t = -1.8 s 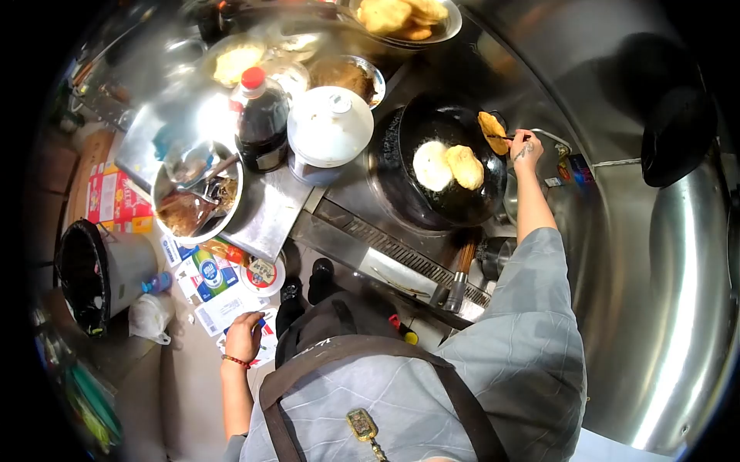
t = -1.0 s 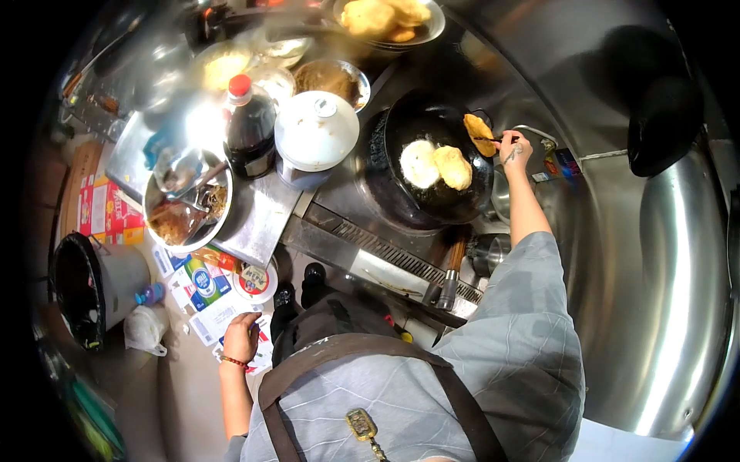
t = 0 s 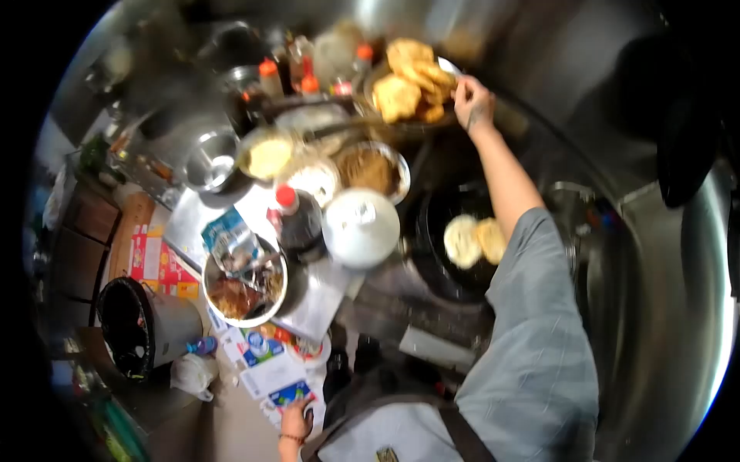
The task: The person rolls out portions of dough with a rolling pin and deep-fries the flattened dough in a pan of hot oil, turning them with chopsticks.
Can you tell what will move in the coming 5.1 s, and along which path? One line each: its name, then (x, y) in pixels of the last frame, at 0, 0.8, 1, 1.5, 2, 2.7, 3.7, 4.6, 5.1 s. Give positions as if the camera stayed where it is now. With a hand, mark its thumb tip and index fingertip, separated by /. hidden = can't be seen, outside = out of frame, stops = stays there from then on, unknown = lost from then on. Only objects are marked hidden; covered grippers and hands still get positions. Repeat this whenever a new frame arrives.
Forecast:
pair of dark chopsticks: (454, 79) (511, 269) (512, 283) (506, 273) (548, 236) (530, 260) (493, 242) (461, 243) (491, 307)
puffy golden fried flatbread: (491, 240) (495, 247) (495, 250) (499, 247) (515, 225) (499, 244) (485, 265) stops
pale round fried flatbread: (462, 241) (462, 241) (462, 241) (462, 241) (462, 241) (462, 241) (468, 216) (455, 222) (471, 222)
left hand: (310, 411)/(311, 400) (302, 383)/(307, 375) (309, 386)/(314, 377) (304, 385)/(308, 376) (310, 391)/(314, 382) (306, 387)/(310, 378) (295, 402)/(299, 393) (294, 408)/(298, 399) (280, 410)/(283, 401)
right hand: (463, 82)/(461, 80) (514, 274)/(511, 269) (518, 287)/(515, 281) (509, 282)/(508, 276) (567, 235)/(559, 235) (549, 269)/(545, 268) (506, 251)/(502, 246) (466, 243)/(463, 238) (487, 313)/(485, 306)

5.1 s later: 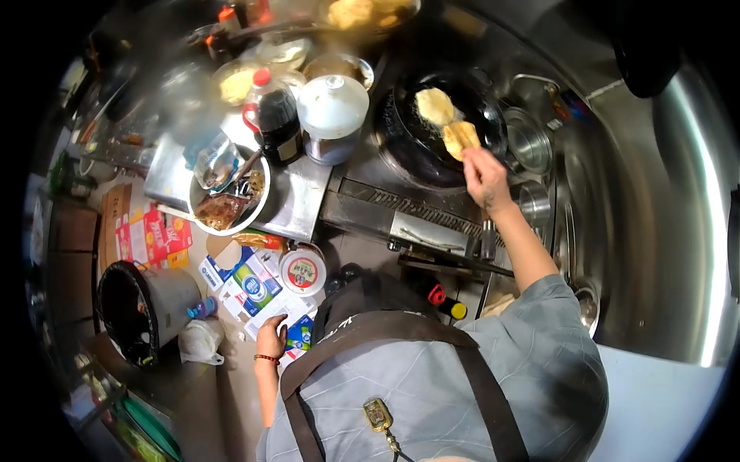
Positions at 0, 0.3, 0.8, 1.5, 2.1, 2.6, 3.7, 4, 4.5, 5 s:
left hand: (283, 327)/(284, 316) (306, 347)/(304, 337) (302, 404)/(295, 397) outside outside outside outside outside outside outside
right hand: (466, 162)/(463, 155) (421, 211)/(414, 203) (261, 231)/(245, 205) (139, 420)/(128, 425) outside outside outside outside outside outside

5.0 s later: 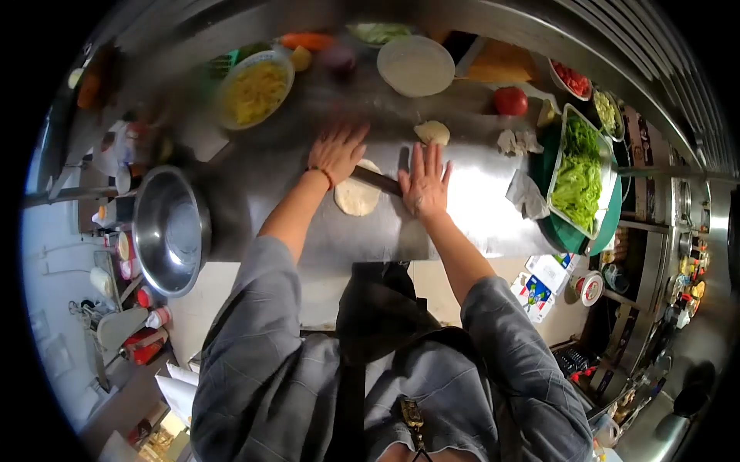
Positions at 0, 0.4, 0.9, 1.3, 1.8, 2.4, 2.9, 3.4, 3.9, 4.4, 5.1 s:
dark wooden rolling pin: (377, 180) (365, 214) (349, 199) (346, 224) (335, 262) (335, 239) (336, 242) (348, 205) (361, 224) (326, 236) (420, 195)
portion of white dough: (357, 189) (362, 192) (359, 188) (362, 192) (356, 201) (342, 217) (343, 217) (343, 209) (346, 220) (346, 213) (348, 212)
left hand: (356, 150)/(357, 126) (349, 184)/(349, 158) (357, 166)/(375, 147) (354, 184)/(373, 173) (345, 195)/(357, 198) (312, 211)/(315, 183) (315, 221)/(317, 192) (329, 176)/(331, 148) (396, 195)/(420, 177) (324, 203)/(347, 189) (321, 177)/(326, 152)
right hand: (402, 175)/(423, 150) (382, 239)/(390, 222) (343, 227)/(375, 213) (348, 258)/(362, 247) (353, 301)/(364, 288) (358, 260)/(375, 239) (357, 260)/(371, 238) (368, 212)/(395, 195) (390, 243)/(416, 237) (331, 274)/(345, 258) (415, 237)/(430, 227)

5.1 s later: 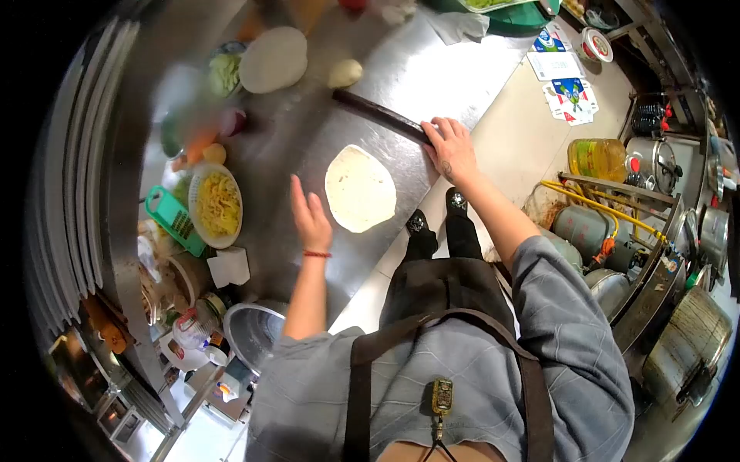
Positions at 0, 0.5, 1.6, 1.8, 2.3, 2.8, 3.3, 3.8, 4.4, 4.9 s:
portion of white dough: (360, 189) (349, 192) hidden (681, 65) hidden hidden hidden hidden hidden hidden
left hand: (312, 193)/(295, 176) (325, 210)/(315, 194) unknown
right hand: (423, 147)/(422, 127) (363, 186)/(365, 179) unknown

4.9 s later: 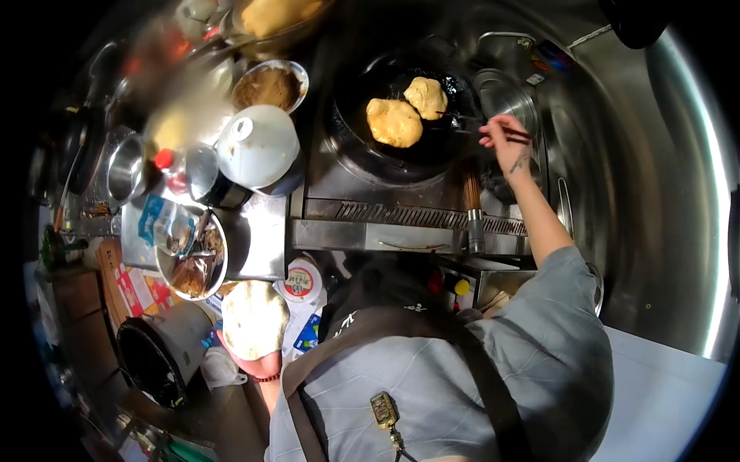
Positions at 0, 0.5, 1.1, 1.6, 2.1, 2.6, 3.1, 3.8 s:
pair of dark chopsticks: (488, 126) (400, 135) (437, 82) (459, 78) (454, 66) (453, 61) (452, 58) outside
puffy golden fried flatbread: (394, 122) (397, 109) (418, 97) (416, 89) (415, 80) (422, 75) (421, 79) outside
portion of white dough: (253, 320) (248, 329) (250, 336) (244, 329) (244, 332) (247, 331) (250, 331) (245, 344)
left hand: (219, 334)/(232, 304) (217, 342)/(225, 311) (219, 353)/(223, 321) (212, 347)/(218, 314) (213, 351)/(216, 317) unknown
right hand: (492, 122)/(488, 120) (403, 141)/(401, 131) (453, 66)/(449, 73) (483, 62)/(474, 68) (480, 47)/(473, 54) (473, 43)/(468, 47) (469, 40)/(463, 47) outside

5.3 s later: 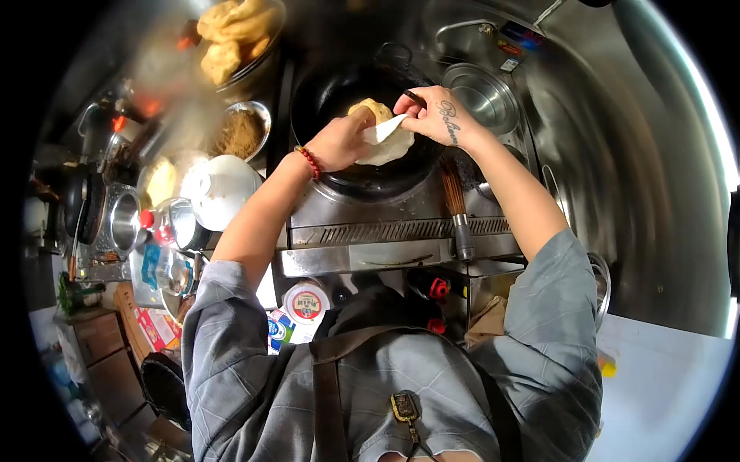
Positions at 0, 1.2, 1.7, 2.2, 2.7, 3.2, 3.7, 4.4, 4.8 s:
pair of dark chopsticks: (416, 99) (469, 131) (433, 136) (342, 108) (381, 84) (405, 66) (408, 66) (381, 30) (212, 12)
pale round fried flatbread: (370, 111) (370, 111) (370, 111) (343, 97) (378, 85) (389, 69) (389, 69) (355, 32) (212, 14)
portion of white dough: (386, 141) (336, 151) stops
left hand: (365, 146)/(372, 127) (266, 298)/(273, 281) (263, 339)/(262, 323) (265, 345)/(262, 328) (271, 355)/(265, 340) (268, 359)/(263, 344) (262, 382)/(255, 369) (261, 369)/(255, 355) (278, 374)/(269, 360)
right hand: (402, 122)/(404, 115) (477, 115)/(471, 121) (440, 125)/(437, 125) (341, 118)/(340, 108) (394, 66)/(390, 74) (428, 48)/(420, 56) (431, 45)/(421, 55) (402, 9)/(392, 19) (214, 4)/(214, 4)

